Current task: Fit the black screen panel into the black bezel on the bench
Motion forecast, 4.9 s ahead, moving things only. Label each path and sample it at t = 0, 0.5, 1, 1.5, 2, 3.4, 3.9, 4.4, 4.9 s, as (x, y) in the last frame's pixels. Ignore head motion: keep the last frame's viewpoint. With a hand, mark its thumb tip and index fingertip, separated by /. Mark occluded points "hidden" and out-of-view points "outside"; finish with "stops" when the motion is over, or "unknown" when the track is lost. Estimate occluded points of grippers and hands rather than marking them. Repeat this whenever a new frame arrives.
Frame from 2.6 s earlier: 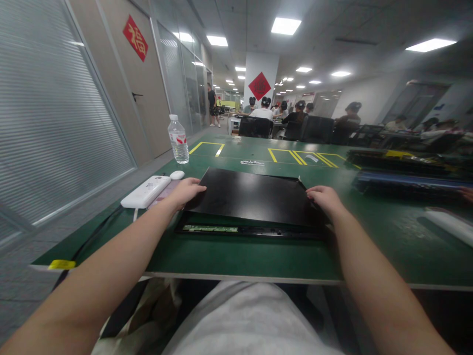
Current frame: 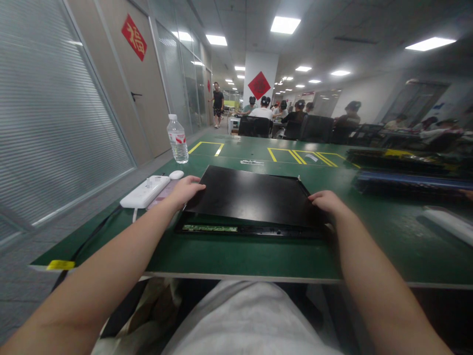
left hand: (207, 188)/(205, 183) (207, 193)/(204, 190) (207, 197)/(202, 194) (207, 197)/(201, 197) (206, 196)/(206, 188) (217, 224)/(230, 211) (217, 223)/(229, 210) (208, 194)/(209, 191) (198, 196)/(204, 198)

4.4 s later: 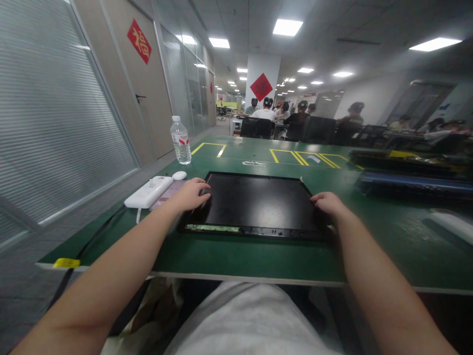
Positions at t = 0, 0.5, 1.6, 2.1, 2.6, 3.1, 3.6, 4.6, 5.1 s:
black screen panel: (256, 201) (255, 200) (257, 198) (256, 194) (256, 195) (254, 199) (253, 198) (252, 185) (264, 176)
left hand: (211, 194)/(211, 191) (201, 197)/(207, 198) (204, 192)/(199, 175) (205, 183)/(200, 171) (212, 186)/(210, 178) (209, 192)/(207, 184) (210, 190)/(208, 183) (205, 176)/(204, 161) (201, 171)/(205, 155)
right hand: (316, 207)/(308, 202) (316, 206)/(308, 202) (317, 207)/(310, 203) (316, 207)/(309, 203) (314, 206)/(308, 203) (315, 208)/(307, 202) (315, 208)/(306, 202) (308, 192)/(308, 193) (328, 173)/(315, 173)

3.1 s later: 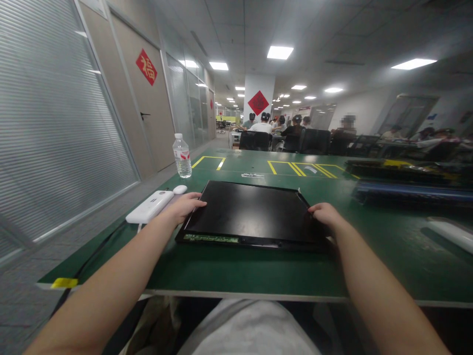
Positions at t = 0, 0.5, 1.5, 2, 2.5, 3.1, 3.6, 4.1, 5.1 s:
black screen panel: (253, 211) (253, 210) (251, 198) (262, 188) (275, 187) (326, 182) (344, 192) (338, 193) (328, 194)
left hand: (209, 205)/(207, 197) (210, 203)/(208, 196) (205, 190)/(204, 176) (202, 186)/(205, 170) (206, 183)/(213, 181) (212, 203)/(213, 199) (214, 212)/(217, 210) (215, 214)/(218, 212) (217, 216)/(219, 213)
right hand: (315, 218)/(306, 213) (314, 219)/(305, 213) (306, 203)/(306, 204) (324, 184)/(312, 184) (346, 188)/(342, 181) (358, 191)/(361, 189) (362, 196)/(370, 193) unknown

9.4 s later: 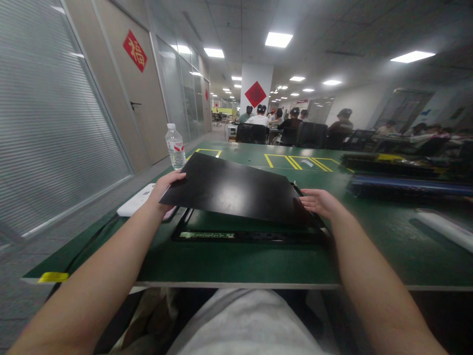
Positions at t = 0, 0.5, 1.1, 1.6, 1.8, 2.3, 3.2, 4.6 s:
black screen panel: (236, 188) (240, 191) (242, 191) (245, 195) (247, 196) (248, 197) (248, 199) (249, 201)
left hand: (187, 176)/(192, 169) (191, 178)/(192, 172) (196, 181)/(198, 176) (199, 184)/(200, 180) (201, 185)/(202, 181) (204, 188)/(204, 184) (206, 192)/(204, 185) (205, 196)/(205, 191)
right hand: (304, 194)/(300, 192) (306, 195)/(303, 193) (310, 195)/(306, 193) (310, 196)/(307, 194) (310, 195)/(308, 195) (310, 196)/(310, 196) (308, 200)/(306, 200) (307, 202)/(304, 201)

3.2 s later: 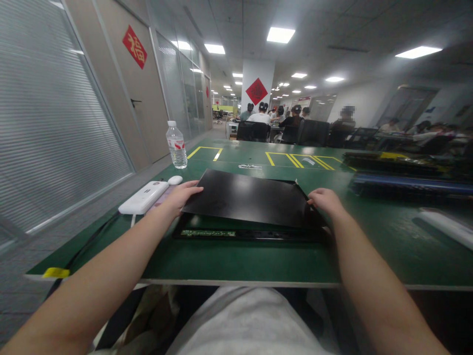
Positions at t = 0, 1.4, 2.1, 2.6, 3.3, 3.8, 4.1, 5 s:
left hand: (207, 190)/(205, 183) (206, 194)/(206, 189) (206, 195)/(206, 189) (205, 195)/(204, 188) (207, 198)/(204, 194) (207, 201)/(204, 196) stops

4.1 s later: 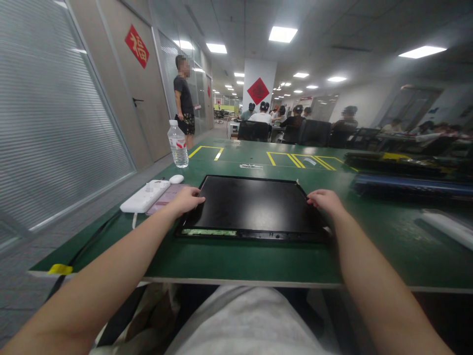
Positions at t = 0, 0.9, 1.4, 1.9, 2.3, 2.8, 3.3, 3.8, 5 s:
left hand: (206, 200)/(203, 198) (207, 201)/(206, 198) (207, 200)/(206, 194) (210, 218)/(216, 203) (202, 225)/(213, 203) (202, 226)/(218, 204) (203, 225)/(218, 206) (202, 200)/(206, 195) (197, 199)/(204, 195)
right hand: (308, 197)/(307, 199) (309, 198)/(308, 199) (310, 199)/(308, 199) (303, 201)/(296, 196) (302, 202)/(295, 198) (302, 203)/(294, 200) (302, 203)/(295, 200) (309, 199)/(304, 196) (313, 209)/(305, 205)

